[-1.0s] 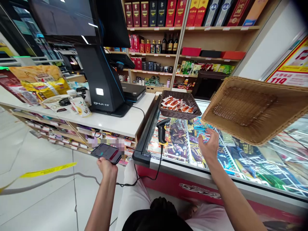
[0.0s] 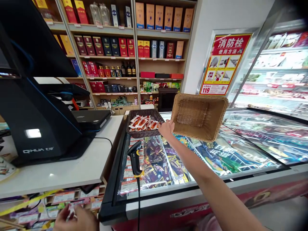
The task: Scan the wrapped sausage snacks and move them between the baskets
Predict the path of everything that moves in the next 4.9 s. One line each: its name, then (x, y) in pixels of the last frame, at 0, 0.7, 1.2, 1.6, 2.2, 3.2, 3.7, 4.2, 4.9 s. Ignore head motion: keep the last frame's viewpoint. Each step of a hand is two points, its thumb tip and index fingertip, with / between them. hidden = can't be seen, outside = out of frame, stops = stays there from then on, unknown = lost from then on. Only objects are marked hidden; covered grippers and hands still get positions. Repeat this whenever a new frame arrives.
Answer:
black and yellow barcode scanner: (135, 158) (135, 155) (140, 133) (145, 135) (151, 138) (145, 139) (140, 138) (142, 139) (154, 141)
wrapped sausage snack: (154, 125) (167, 127) (171, 131) (172, 130) (172, 130) (196, 130) stops
wrapped sausage snack: hidden hidden hidden hidden hidden hidden (153, 123) (163, 120) (177, 132)
left hand: (79, 205)/(62, 205) (142, 155)/(133, 158) (147, 131)/(145, 132) unknown
right hand: (160, 124)/(161, 126) (173, 127)/(170, 129) (177, 130)/(173, 132) (179, 130)/(175, 132) (179, 129)/(175, 131) (194, 129)/(195, 126) (150, 123)/(156, 125) (163, 125)/(165, 124) (175, 137)/(176, 135)

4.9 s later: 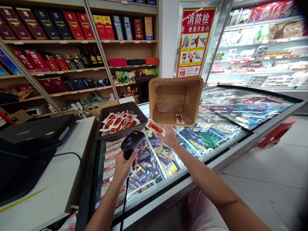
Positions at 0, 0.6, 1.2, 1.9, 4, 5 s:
black and yellow barcode scanner: (131, 146) (127, 147) (97, 150) (121, 145) (105, 147) (130, 146)
wrapped sausage snack: (156, 128) (172, 119) (171, 124) (171, 124) hidden hidden
left hand: (140, 150)/(136, 159) (136, 146)/(132, 153) (104, 145)/(107, 153) (129, 146)/(128, 154) (113, 145)/(113, 152) (138, 148)/(134, 157)
right hand: (157, 132)/(158, 130) (170, 123)/(176, 117) (120, 123)/(124, 124) (159, 124)/(158, 124) (125, 124)/(127, 127) (160, 124)/(160, 126)

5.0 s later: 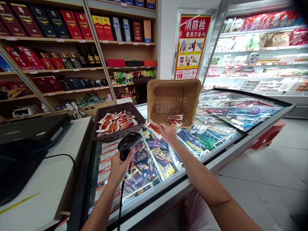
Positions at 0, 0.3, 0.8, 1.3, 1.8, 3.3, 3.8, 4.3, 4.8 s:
black and yellow barcode scanner: (128, 147) (129, 147) (126, 146) (79, 156) (83, 152) (123, 148) (111, 147) (80, 147) (107, 142)
wrapped sausage snack: (155, 128) (155, 129) (166, 120) (166, 120) (166, 120) (166, 120) hidden hidden hidden
wrapped sausage snack: hidden hidden hidden hidden hidden (155, 127) (170, 122) hidden hidden
left hand: (136, 149)/(131, 158) (136, 151)/(132, 161) (135, 149)/(130, 158) (88, 147)/(92, 155) (91, 147)/(96, 154) (133, 148)/(128, 156) (119, 144)/(117, 153) (88, 147)/(89, 151) (114, 143)/(114, 149)
right hand: (158, 125)/(158, 127) (158, 126)/(157, 128) (168, 120)/(167, 121) (133, 125)/(132, 126) (112, 128)/(112, 127) (163, 124)/(162, 127) (165, 124)/(169, 120) (109, 129)/(117, 129) (142, 118)/(140, 121)

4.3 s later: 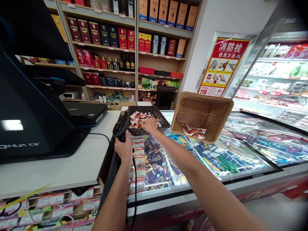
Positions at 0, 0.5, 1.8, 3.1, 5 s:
black and yellow barcode scanner: (121, 130) (142, 131) (153, 127) (153, 134) (148, 131)
wrapped sausage snack: hidden (163, 118) (182, 127) hidden hidden
left hand: (127, 131)/(125, 135) (148, 133)/(144, 139) (161, 128)/(154, 133) (159, 139)/(152, 144) (155, 134)/(149, 139)
right hand: (139, 123)/(144, 124) (170, 120)/(167, 122) (182, 125)/(179, 125) (177, 128)/(174, 130) (178, 126)/(176, 128)

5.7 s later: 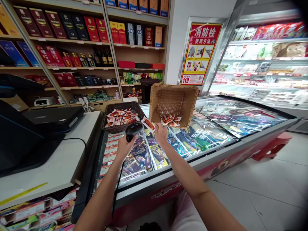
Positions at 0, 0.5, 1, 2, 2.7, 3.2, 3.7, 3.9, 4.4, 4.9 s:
black and yellow barcode scanner: (132, 131) (145, 121) (103, 132) (132, 128) (141, 131) (127, 131) (113, 130) (107, 130) (113, 130) (129, 132)
wrapped sausage snack: (149, 124) (167, 116) hidden hidden hidden hidden hidden hidden hidden hidden
wrapped sausage snack: hidden hidden hidden hidden hidden hidden hidden hidden (147, 112) (152, 123)
left hand: (137, 136)/(132, 141) (149, 123)/(145, 127) (109, 130)/(110, 136) (138, 130)/(133, 135) (147, 134)/(141, 139) unknown
right hand: (156, 125)/(154, 127) (171, 117)/(170, 116) (134, 121)/(129, 120) (158, 120)/(160, 122) (160, 120)/(163, 122) unknown

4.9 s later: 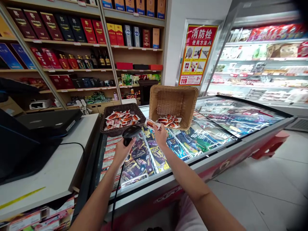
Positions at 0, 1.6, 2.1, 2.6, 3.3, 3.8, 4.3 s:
black and yellow barcode scanner: (130, 135) hidden (107, 133) (119, 133) (125, 134) (93, 132) (99, 134)
wrapped sausage snack: (153, 125) (161, 117) (161, 117) (161, 117) (161, 117) hidden hidden
wrapped sausage snack: hidden hidden hidden (141, 120) (144, 124) (161, 115) hidden
right hand: (154, 124)/(157, 129) (135, 115)/(136, 116) (128, 121)/(130, 120) (146, 119)/(146, 121) (151, 123)/(149, 124) (166, 114)/(167, 112) (126, 118)/(129, 118)

